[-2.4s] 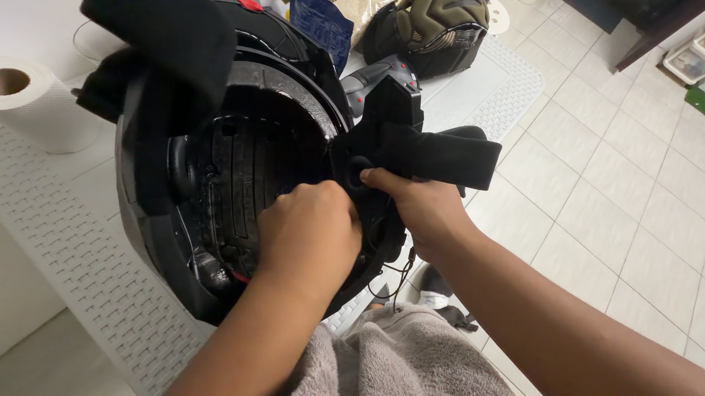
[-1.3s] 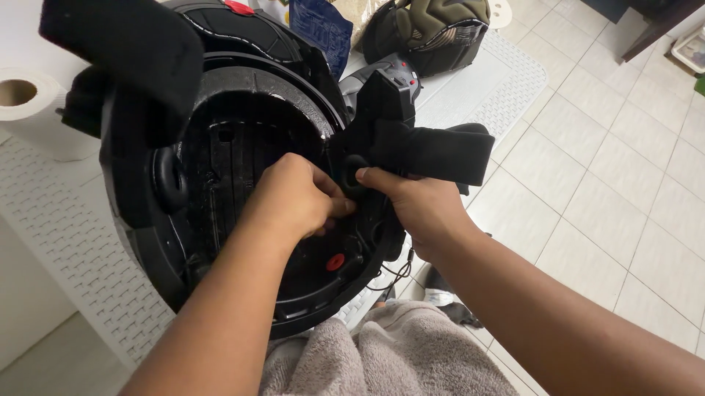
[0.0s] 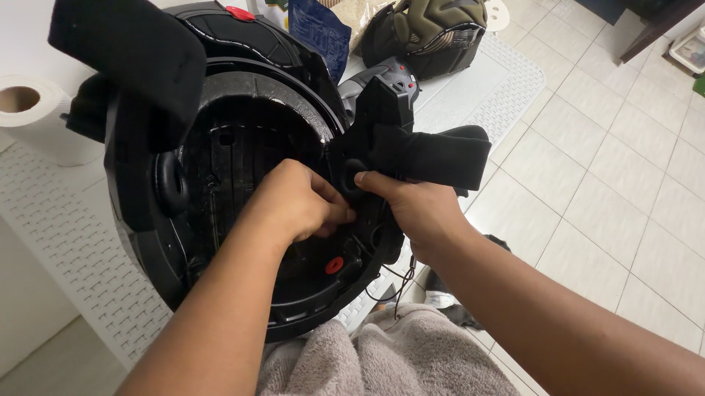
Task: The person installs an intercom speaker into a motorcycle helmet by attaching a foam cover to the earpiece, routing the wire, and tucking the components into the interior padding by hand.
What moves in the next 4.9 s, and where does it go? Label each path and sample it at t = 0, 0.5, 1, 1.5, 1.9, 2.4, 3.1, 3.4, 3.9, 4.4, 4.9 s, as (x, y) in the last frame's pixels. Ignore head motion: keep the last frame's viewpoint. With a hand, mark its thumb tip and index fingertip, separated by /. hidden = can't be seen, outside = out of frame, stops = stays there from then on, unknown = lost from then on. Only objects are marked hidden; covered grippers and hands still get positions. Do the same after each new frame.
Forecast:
left hand: (346, 220)/(340, 211) (346, 219)/(332, 205) (349, 219)/(332, 202) (344, 240)/(333, 212) (344, 243)/(334, 213) (340, 243)/(334, 212) (343, 231)/(332, 204) stops

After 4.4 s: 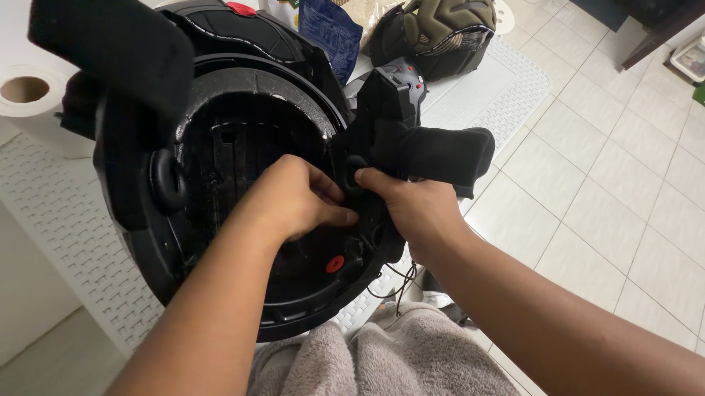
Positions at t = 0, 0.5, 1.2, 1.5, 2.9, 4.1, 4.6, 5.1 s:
black motorcycle helmet: (242, 176) (246, 177) (248, 175) (246, 173) (256, 172) stops
thin black intercom wire: (394, 282) (396, 284) (393, 282) (392, 281) (394, 286) (394, 280) (386, 297) (385, 301)
left hand: (350, 223)/(335, 205) (349, 227)/(335, 205) (345, 227)/(334, 206) (346, 227)/(345, 215) (340, 221)/(349, 220) (344, 233)/(331, 211) (347, 238)/(334, 210) (345, 241)/(334, 207)
right hand: (361, 174)/(367, 168) (362, 175)/(368, 168) (362, 176)/(364, 177) (361, 175)/(364, 177) (363, 176)/(370, 176) (355, 199)/(365, 183) (357, 249)/(385, 160) (358, 251)/(379, 161)

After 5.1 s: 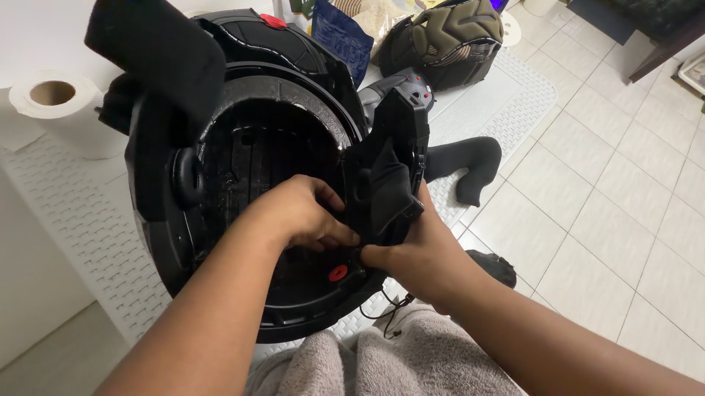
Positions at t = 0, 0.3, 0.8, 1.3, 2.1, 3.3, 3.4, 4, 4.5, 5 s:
black motorcycle helmet: (264, 179) (264, 179) (267, 180) (262, 178) (260, 173) (263, 172) (265, 173) (271, 173) (287, 171) (292, 165)
thin black intercom wire: (388, 305) (389, 304) (389, 307) (395, 296) (397, 284) (388, 275) (389, 272) (401, 239) (410, 230) (425, 230)
left hand: (350, 244)/(339, 212) (352, 243)/(339, 210) (352, 248)/(340, 214) (348, 240)/(337, 201) (352, 223)/(336, 200) (349, 228)/(328, 196) (348, 227)/(327, 198) (356, 237)/(342, 233) (376, 270)/(373, 236) (390, 268)/(375, 223)
right hand: (363, 254)/(385, 168) (364, 254)/(387, 166) (364, 257)/(387, 176) (370, 245)/(383, 167) (371, 231)/(386, 157) (363, 205)/(380, 175) (374, 195)/(416, 134) (408, 153)/(410, 146) (413, 172)/(420, 144) (439, 224)/(425, 230)

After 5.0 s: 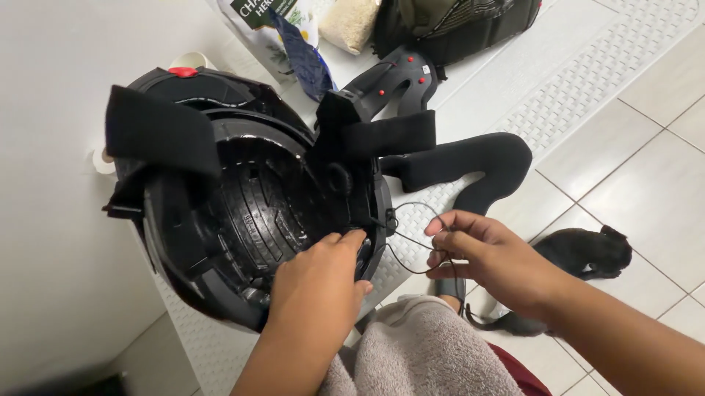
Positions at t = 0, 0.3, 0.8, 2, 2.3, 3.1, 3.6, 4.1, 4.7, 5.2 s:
black motorcycle helmet: (251, 200) (245, 203) (236, 209) (241, 200) (233, 206) (242, 202) stops
thin black intercom wire: (424, 239) (435, 225) (419, 214) (395, 219) (386, 220) (383, 185) (388, 181) (389, 178) (386, 180) (385, 185)
left hand: (366, 291)/(357, 239) (371, 274)/(356, 234) (367, 251)/(358, 232) (361, 239)/(357, 233) (332, 216)/(326, 225) (345, 205)/(350, 202) (357, 209)/(350, 205) (367, 208)/(359, 215) (367, 218)/(370, 212) (371, 221)/(370, 215)
right hand: (439, 233)/(429, 236) (445, 205)/(439, 211) (410, 220)/(413, 196) (395, 213)/(400, 202) (388, 231)/(390, 191) (384, 195)/(389, 164) (383, 190)/(392, 164) (387, 187)/(396, 159) (386, 188)/(394, 159) (386, 188)/(391, 163)

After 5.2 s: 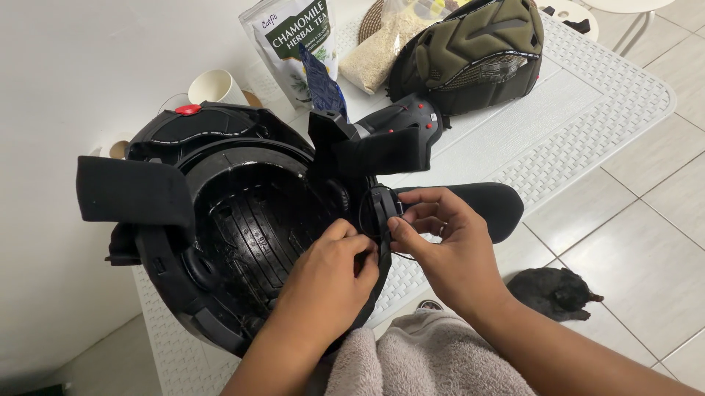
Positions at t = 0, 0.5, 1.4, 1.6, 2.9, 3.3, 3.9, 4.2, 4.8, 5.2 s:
thin black intercom wire: (390, 222) (386, 230) (378, 228) (376, 232) (379, 252) (371, 253) (389, 270) (370, 263) (394, 257) (397, 260)
left hand: (375, 256)/(373, 249) (376, 257)/(365, 242) (378, 252)/(374, 220) (380, 251)/(377, 242) (374, 255)/(365, 248) (373, 265)/(365, 255) (371, 282)/(363, 263) (364, 278)/(359, 268) (375, 258)/(363, 253) (368, 271)/(372, 253)
right hand: (391, 225)/(397, 202) (383, 230)/(387, 214) (373, 238)/(381, 214) (372, 236)/(381, 214) (378, 251)/(372, 245) (392, 257)/(379, 256) (391, 260)/(371, 260) (391, 258)/(370, 260) (378, 244)/(379, 232) (408, 264)/(392, 241)

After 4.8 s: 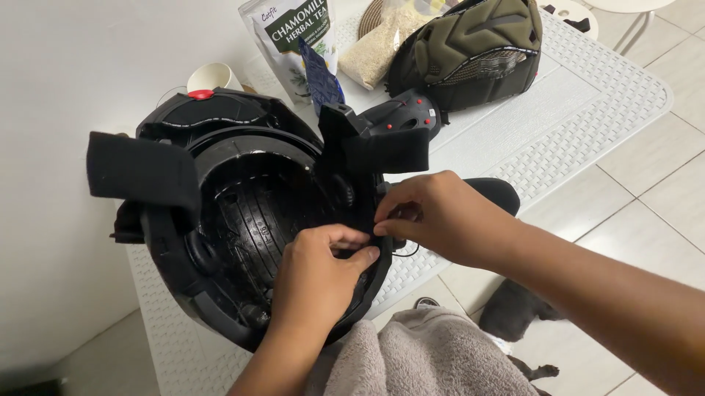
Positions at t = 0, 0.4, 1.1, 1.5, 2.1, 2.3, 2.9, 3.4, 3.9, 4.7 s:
thin black intercom wire: (397, 249) (399, 252) (398, 250) (387, 256) (381, 257) (380, 254) (380, 254) (383, 257) (371, 261) (370, 268)
left hand: (378, 249)/(365, 244) (371, 263)/(374, 245) (381, 258)/(377, 252) (390, 275)/(377, 255) (386, 277)/(380, 272) (381, 267)/(374, 272) (378, 275)/(375, 254) (380, 285)/(374, 272) (379, 291)/(367, 283) (377, 293)/(368, 285)
right hand: (381, 235)/(381, 224) (410, 255)/(395, 233) (414, 242)/(408, 238) (400, 260)/(400, 252) (389, 272)/(383, 258) (383, 273)/(386, 256) (385, 271)/(383, 260) (390, 280)/(387, 263) (394, 285)/(379, 272) (397, 298)/(380, 277)

